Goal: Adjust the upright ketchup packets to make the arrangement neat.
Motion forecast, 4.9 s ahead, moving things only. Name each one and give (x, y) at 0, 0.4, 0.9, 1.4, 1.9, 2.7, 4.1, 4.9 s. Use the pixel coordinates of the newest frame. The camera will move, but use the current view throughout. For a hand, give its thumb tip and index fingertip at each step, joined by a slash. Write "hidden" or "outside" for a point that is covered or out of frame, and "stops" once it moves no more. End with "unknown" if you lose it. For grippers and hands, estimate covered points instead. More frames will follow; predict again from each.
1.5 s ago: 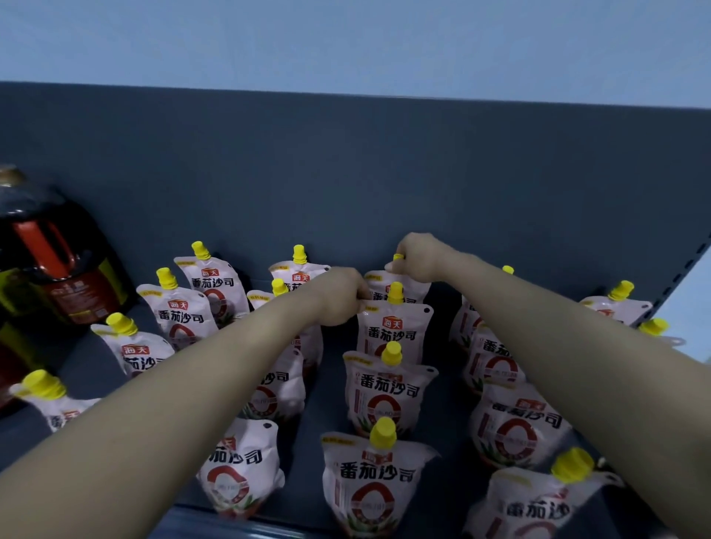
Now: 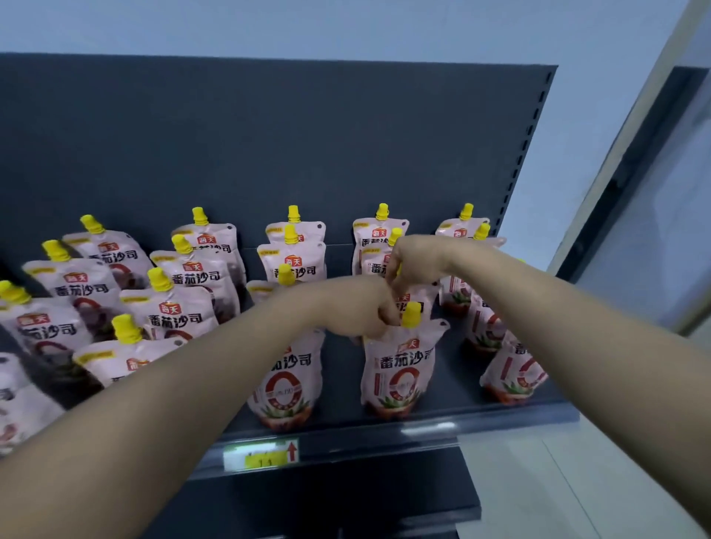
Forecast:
pink ketchup pouch with yellow cap: (409, 300) (410, 302) (406, 301) (403, 302) (425, 309) stops
pink ketchup pouch with yellow cap: (380, 263) (380, 263) (394, 259) (396, 259) (408, 260) stops
pink ketchup pouch with yellow cap: (515, 369) (515, 369) (515, 369) (515, 369) (515, 369) (522, 355) (534, 356) (534, 356)
pink ketchup pouch with yellow cap: (487, 325) (487, 325) (487, 325) (487, 325) (487, 325) (505, 295) (510, 299) (510, 299)
pink ketchup pouch with yellow cap: (459, 287) (459, 287) (459, 287) (459, 287) (459, 287) (459, 287) (478, 263) (507, 266)
left hand: (388, 327)/(397, 338) (391, 287)/(391, 297) (379, 286)/(379, 298) (374, 285)/(374, 294) (543, 290)/(523, 294) (529, 326)/(514, 335) (481, 261)/(482, 258) (451, 247)/(440, 249)
right hand: (390, 293)/(382, 289) (395, 225)/(396, 227) (390, 251)/(403, 253) (389, 252)/(402, 252) (497, 240)/(491, 242) (499, 285)/(508, 282) (474, 248)/(476, 251) (479, 231)/(469, 222)

